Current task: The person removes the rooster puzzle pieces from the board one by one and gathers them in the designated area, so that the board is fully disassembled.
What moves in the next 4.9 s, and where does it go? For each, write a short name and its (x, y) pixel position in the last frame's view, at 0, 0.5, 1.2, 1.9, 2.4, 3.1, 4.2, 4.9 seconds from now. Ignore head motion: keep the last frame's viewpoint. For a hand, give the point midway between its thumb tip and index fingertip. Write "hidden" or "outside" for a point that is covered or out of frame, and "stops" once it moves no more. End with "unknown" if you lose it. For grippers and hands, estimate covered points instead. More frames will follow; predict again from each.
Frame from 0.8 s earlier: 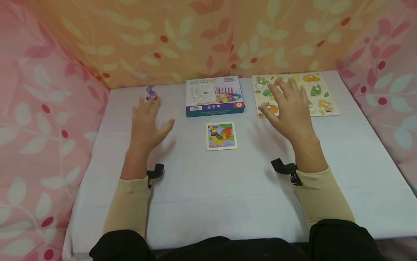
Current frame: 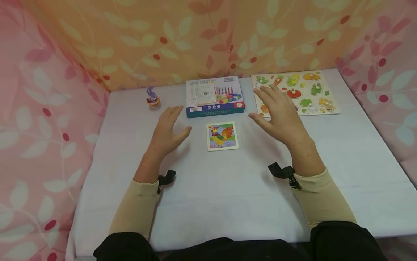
left hand: (185, 117) (197, 124) (203, 132) (207, 140) stops
right hand: (252, 102) (238, 103) (215, 118) (212, 132) stops

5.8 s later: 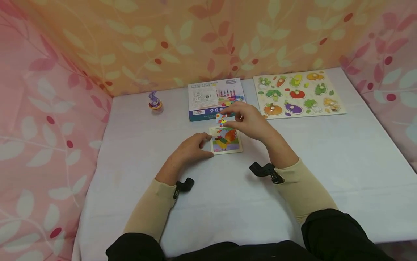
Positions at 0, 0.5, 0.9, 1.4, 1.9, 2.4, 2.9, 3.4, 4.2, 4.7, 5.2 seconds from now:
rooster head puzzle piece: (222, 120) (238, 112) (251, 112) (254, 119) (247, 128) stops
right hand: (222, 119) (240, 112) (252, 110) (255, 117) (247, 128) (248, 128) (251, 114) (241, 111) (222, 128) (222, 134) (223, 133)

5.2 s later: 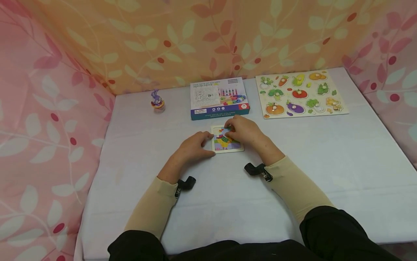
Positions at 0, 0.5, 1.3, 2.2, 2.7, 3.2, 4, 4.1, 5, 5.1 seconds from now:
light blue puzzle piece: (225, 131) (225, 131) (225, 130) (224, 129) (227, 122) (246, 114) (266, 115) (267, 117) (261, 128) (261, 128)
right hand: (224, 132) (225, 131) (224, 130) (224, 127) (231, 120) (251, 111) (270, 112) (271, 114) (265, 125) (265, 126)

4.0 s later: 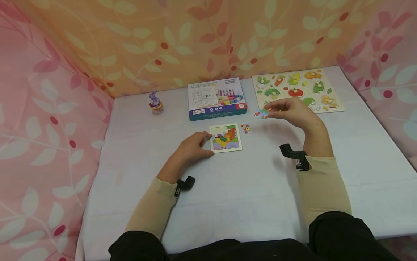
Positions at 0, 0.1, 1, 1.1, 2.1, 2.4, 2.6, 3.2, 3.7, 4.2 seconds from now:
light blue puzzle piece: (263, 114) (263, 115) (258, 126) stops
right hand: (267, 111) (267, 113) (262, 124) (262, 125) (256, 111) (247, 111) (240, 115) (229, 128) (228, 133) (228, 134)

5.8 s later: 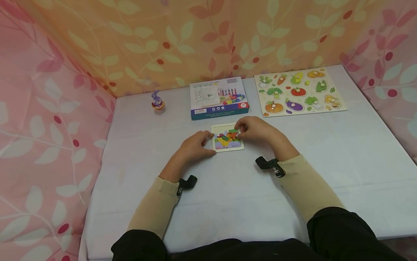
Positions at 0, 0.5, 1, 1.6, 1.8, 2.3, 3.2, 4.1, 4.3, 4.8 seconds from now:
green and orange puzzle piece: (233, 133) (235, 127) (248, 119) (271, 110) (277, 108) (288, 105) (287, 115) (275, 126) stops
right hand: (236, 134) (239, 127) (253, 119) (277, 109) (284, 107) (294, 103) (291, 115) (279, 125) (279, 119) (268, 110)

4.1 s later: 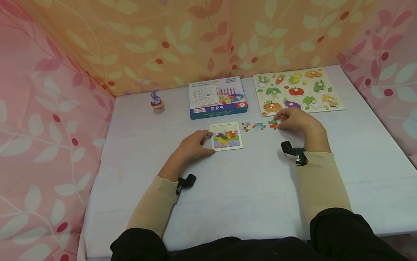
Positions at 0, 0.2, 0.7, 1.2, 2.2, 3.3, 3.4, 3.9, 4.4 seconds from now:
purple and green puzzle piece: (218, 137) (218, 137) (218, 137) (218, 137) (218, 137) (218, 136) (219, 136) (217, 132) (226, 125)
right hand: (277, 124) (277, 118) (266, 109) (240, 116) (216, 138) (218, 136) (218, 136) (217, 132) (227, 126)

